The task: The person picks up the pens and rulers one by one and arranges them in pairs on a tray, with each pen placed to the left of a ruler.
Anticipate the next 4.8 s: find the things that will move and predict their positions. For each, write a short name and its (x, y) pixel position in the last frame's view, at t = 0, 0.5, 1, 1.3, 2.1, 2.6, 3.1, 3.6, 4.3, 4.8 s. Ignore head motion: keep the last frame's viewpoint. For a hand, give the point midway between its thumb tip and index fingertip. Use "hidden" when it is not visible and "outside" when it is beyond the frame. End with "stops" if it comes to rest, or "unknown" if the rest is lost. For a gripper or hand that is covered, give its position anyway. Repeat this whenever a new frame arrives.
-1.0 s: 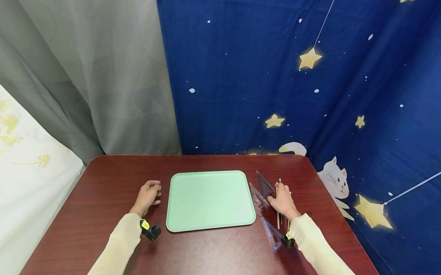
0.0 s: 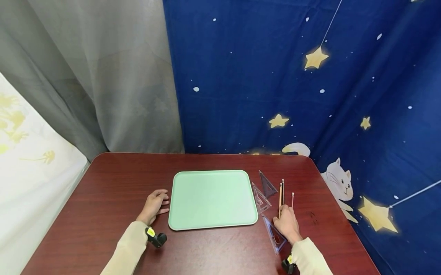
yellow wooden pencil: (280, 202) (280, 203) (278, 202) (277, 202) (269, 201) (259, 199) (250, 199) (242, 199) (225, 199) (214, 200)
right hand: (275, 215) (277, 219) (277, 222) (275, 222) (269, 217) (259, 215) (250, 214) (240, 214) (225, 214) (215, 214)

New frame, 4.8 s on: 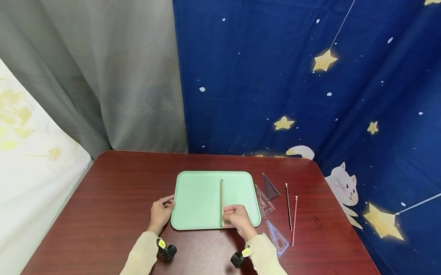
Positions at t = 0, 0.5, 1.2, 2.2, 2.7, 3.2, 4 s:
yellow wooden pencil: (223, 203) (214, 203) (202, 204) (189, 204) (183, 203) stops
right hand: (218, 216) (209, 216) (196, 217) (184, 217) (177, 216) stops

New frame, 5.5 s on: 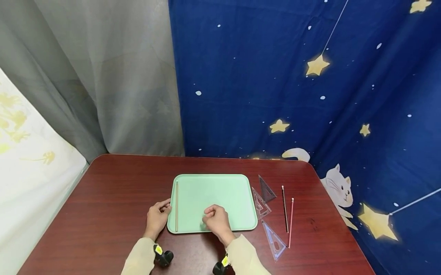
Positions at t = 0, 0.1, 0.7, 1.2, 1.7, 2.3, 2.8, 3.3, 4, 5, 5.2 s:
right hand: (200, 219) (202, 219) (215, 222) (230, 225) (243, 229) (254, 233) (263, 236) (268, 239) (269, 243) stops

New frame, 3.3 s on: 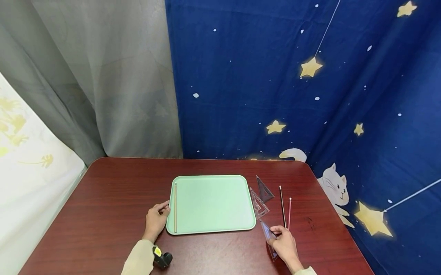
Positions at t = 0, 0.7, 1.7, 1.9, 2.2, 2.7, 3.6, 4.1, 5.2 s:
clear blue triangle ruler: (271, 241) (271, 242) (271, 244) (271, 243) (272, 243) (271, 241) (267, 237) (261, 233) (245, 223)
right hand: (266, 238) (267, 242) (267, 242) (270, 242) (272, 241) (269, 239) (266, 235) (261, 231) (246, 224)

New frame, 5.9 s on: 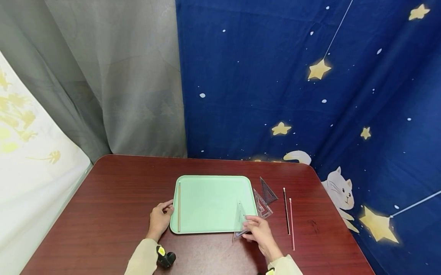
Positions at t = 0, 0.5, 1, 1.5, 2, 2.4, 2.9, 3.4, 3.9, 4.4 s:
clear blue triangle ruler: (240, 223) (235, 220) (231, 218) (224, 217) (218, 216) (215, 216) (210, 214) (206, 212) (201, 211) (198, 210)
right hand: (242, 223) (236, 219) (231, 217) (226, 217) (220, 216) (216, 216) (211, 215) (208, 213) (203, 213) (199, 212)

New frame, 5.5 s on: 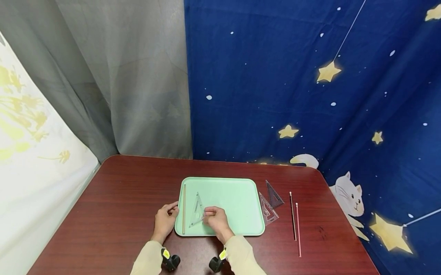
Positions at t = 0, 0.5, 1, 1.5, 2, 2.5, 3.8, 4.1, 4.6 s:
right hand: (199, 216) (200, 217) (200, 216) (201, 217) (205, 216) (209, 217) (227, 222) (233, 222) (241, 224)

